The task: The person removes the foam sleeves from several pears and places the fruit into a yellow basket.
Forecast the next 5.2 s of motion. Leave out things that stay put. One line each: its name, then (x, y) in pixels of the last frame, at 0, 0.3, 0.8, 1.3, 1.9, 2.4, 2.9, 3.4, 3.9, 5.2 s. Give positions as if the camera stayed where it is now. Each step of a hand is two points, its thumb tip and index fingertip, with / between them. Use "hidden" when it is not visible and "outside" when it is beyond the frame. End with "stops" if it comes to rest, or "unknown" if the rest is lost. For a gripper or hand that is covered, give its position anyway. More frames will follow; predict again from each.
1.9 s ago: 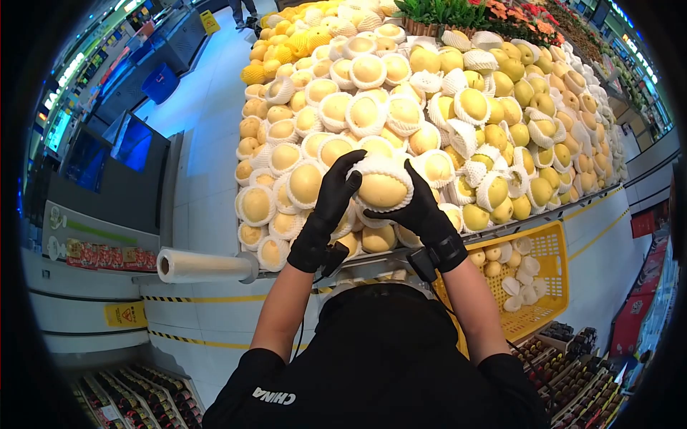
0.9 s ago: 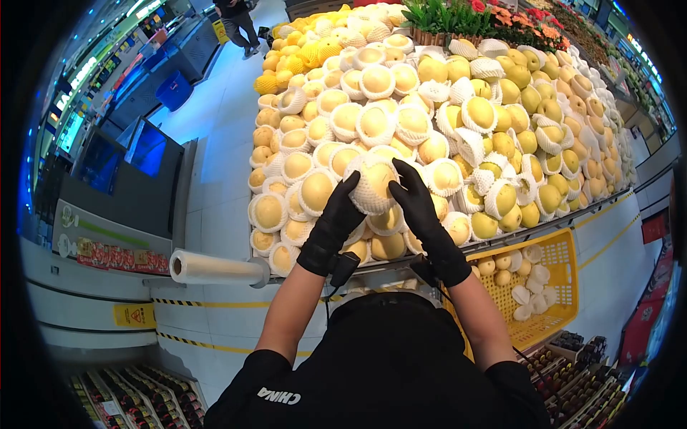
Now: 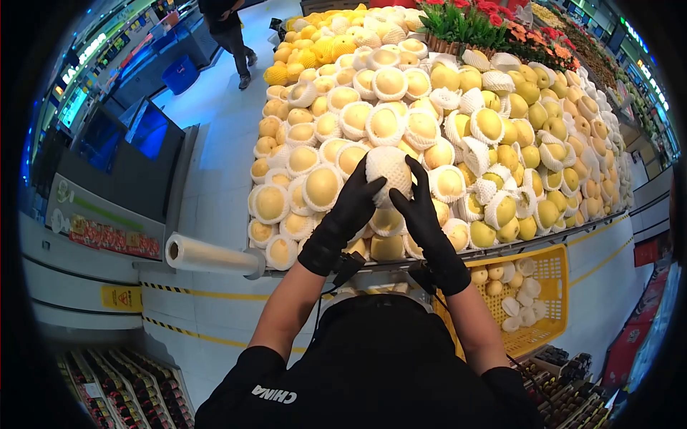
yellow pear in white foam net: (386, 174) (406, 178) (379, 183) (369, 173) (366, 165) (310, 133) stops
left hand: (384, 181)/(382, 156) (367, 167)/(376, 156) (367, 177)/(382, 171) (355, 191)/(347, 163) (313, 176)/(325, 164) (316, 135)/(311, 122) (299, 112)/(302, 120) (302, 120)/(312, 121) (293, 125)/(303, 126) (305, 123)/(291, 118)
right hand: (390, 192)/(410, 159) (395, 197)/(412, 163) (400, 173)/(397, 167) (350, 197)/(385, 149) (343, 182)/(376, 138) (336, 141)/(337, 113) (318, 115)/(318, 111) (324, 111)/(324, 111) (340, 109)/(336, 113) (370, 127)/(363, 132)

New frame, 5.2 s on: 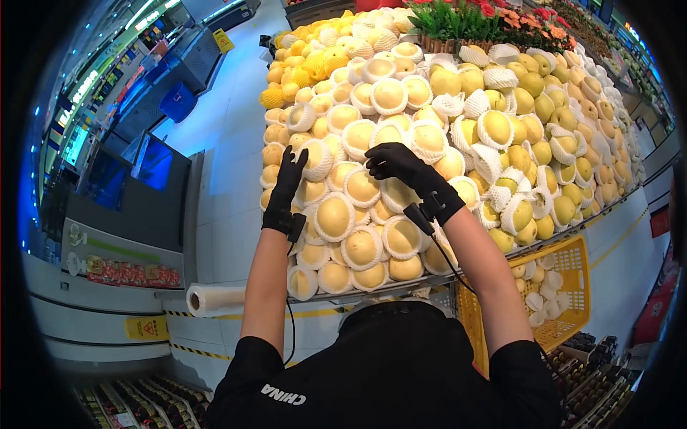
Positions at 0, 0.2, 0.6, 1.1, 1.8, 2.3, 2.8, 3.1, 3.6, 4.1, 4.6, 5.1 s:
left hand: (307, 152)/(293, 147) (290, 149)/(286, 144) (271, 151)/(287, 162) (274, 161)/(292, 179) (302, 223)/(312, 241) (338, 252)/(339, 262) (376, 260)/(377, 274) (422, 256)/(422, 277) (469, 282)/(462, 296) (503, 282)/(498, 286) stops
right hand: (374, 151)/(368, 157) (392, 153)/(396, 164) (424, 164)/(433, 175) (434, 183)/(443, 190) (438, 263)/(444, 267) (444, 286)/(446, 293) (488, 323)/(489, 330) (517, 330)/(516, 339) (533, 316)/(528, 324) (529, 304)/(530, 303) (520, 292)/(529, 291) (537, 282)/(545, 268)

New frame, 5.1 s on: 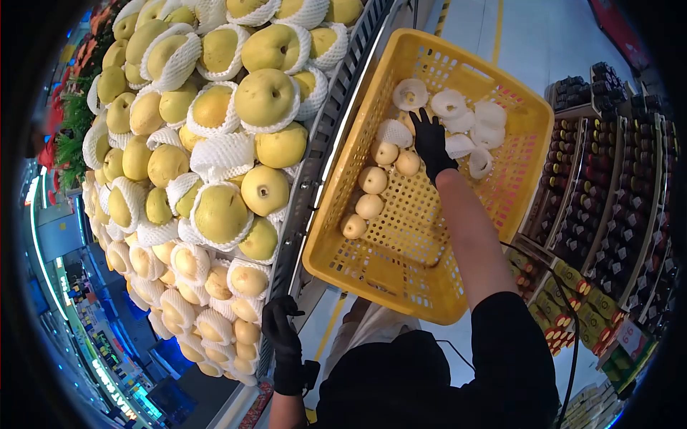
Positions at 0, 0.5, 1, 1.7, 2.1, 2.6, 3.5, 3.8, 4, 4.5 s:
pale yellow pear: (410, 121) (422, 137) (428, 135) (407, 222) (366, 277) (368, 267) (333, 299) (331, 301) (319, 302) (320, 279)
left hand: (277, 306)/(288, 303) (282, 302)/(289, 300) (314, 299)/(309, 288) (387, 314)/(356, 261) (377, 315)/(343, 282) (362, 344)/(306, 315) (337, 335)/(289, 306) (337, 336)/(285, 313) (340, 348)/(287, 308) (338, 331)/(285, 286)
right hand: (424, 135)/(412, 111) (425, 149)/(425, 122) (414, 142)/(436, 123) (395, 265)/(423, 205) (347, 332)/(365, 279) (371, 320)/(367, 256) (332, 360)/(329, 317) (333, 350)/(332, 312) (332, 349)/(327, 317) (320, 331)/(323, 275)

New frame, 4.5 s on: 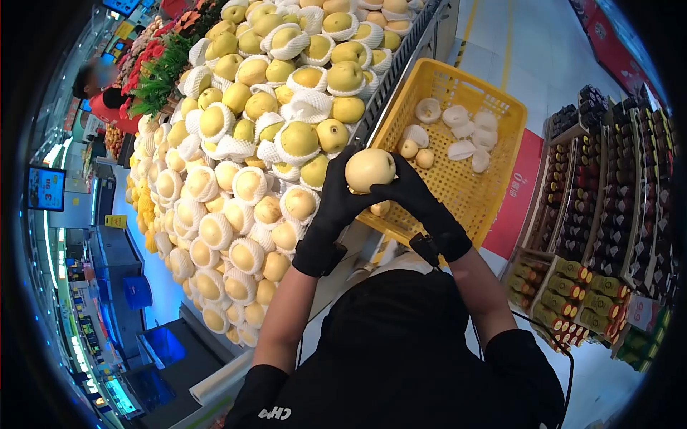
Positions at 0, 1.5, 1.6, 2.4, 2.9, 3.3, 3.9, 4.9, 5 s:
pale yellow pear: (370, 172) (365, 186) (361, 188) (352, 195) (354, 189) (353, 192) (331, 212) (237, 271) (227, 277)
white foam net sleeve: (415, 136) (415, 136) (415, 136) (415, 136) (415, 136) (415, 137) (421, 123) (250, 166) (225, 182)
left hand: (383, 194)/(355, 151) (384, 206)/(362, 167) (381, 207)/(358, 169) (371, 213)/(346, 176) (376, 205)/(350, 175) (373, 207)/(349, 179) (353, 226)/(325, 196) (254, 280)/(228, 260) (243, 284)/(220, 266)
right hand: (371, 188)/(377, 156) (408, 180)/(402, 183) (413, 178)/(412, 183) (437, 149)/(434, 146) (430, 137)/(424, 142) (419, 144)/(421, 139) (432, 137)/(431, 134) (270, 181)/(272, 167) (243, 207)/(249, 184)

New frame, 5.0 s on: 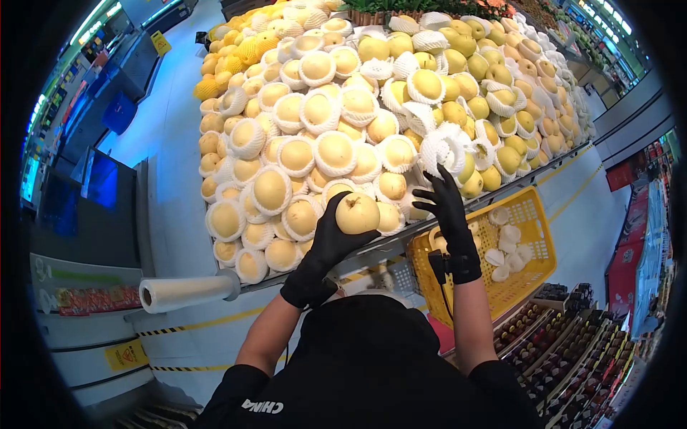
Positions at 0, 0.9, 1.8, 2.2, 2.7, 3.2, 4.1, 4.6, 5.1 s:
pale yellow pear: (357, 213) (352, 184) (359, 192) (377, 169) (361, 170) (359, 165) (337, 155) (331, 155) (327, 162)
white foam net sleeve: (445, 151) (358, 129) (326, 150) (322, 154) (326, 153) (336, 148) (339, 174) stops
left hand: (376, 236)/(353, 196) (322, 180)/(314, 164) (316, 153)/(306, 168) (309, 150)/(305, 154) (317, 152)/(307, 141) (341, 165)/(336, 140) (319, 156)/(336, 150) (331, 169)/(330, 155) (313, 167)/(326, 157)
right hand: (435, 181)/(437, 166) (342, 192)/(360, 150) (370, 187)/(357, 170) (391, 172)/(378, 152) (356, 189)/(365, 144) (357, 185)/(370, 140) (364, 160)/(362, 158) (351, 167)/(353, 168) (359, 154)/(358, 157)

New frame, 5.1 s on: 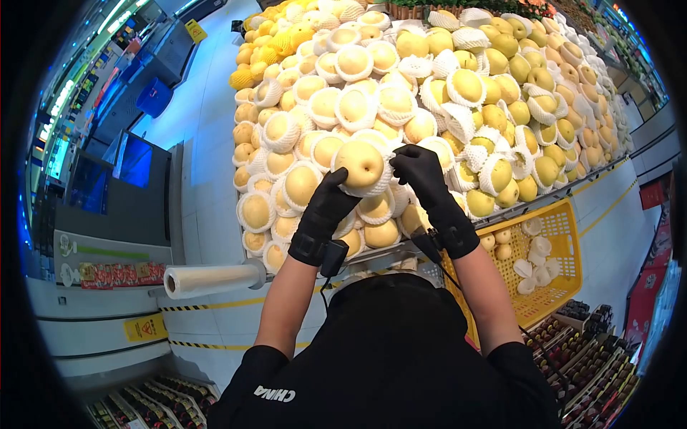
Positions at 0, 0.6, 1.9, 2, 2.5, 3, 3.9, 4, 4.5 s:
pale yellow pear: (360, 164) (357, 164) (358, 163) (358, 164) (353, 167) (361, 172) (343, 161) stops
white foam net sleeve: (368, 180) (361, 166) (358, 161) (357, 162) (353, 165) (357, 161) (342, 164) stops
left hand: (344, 169)/(359, 159) (358, 170)/(358, 154) (343, 158)/(339, 147) (340, 157)/(342, 149) (349, 174)/(340, 152) (367, 197)/(343, 143) (325, 158)/(333, 145) (328, 160)/(330, 144) (312, 157)/(327, 147)
right hand: (393, 158)/(391, 161) (392, 164)/(392, 167) (377, 158)/(380, 145) (368, 164)/(375, 149) (365, 173)/(370, 154) (396, 151)/(363, 160) (361, 183)/(381, 150) (362, 180)/(376, 155) (357, 184)/(368, 158)

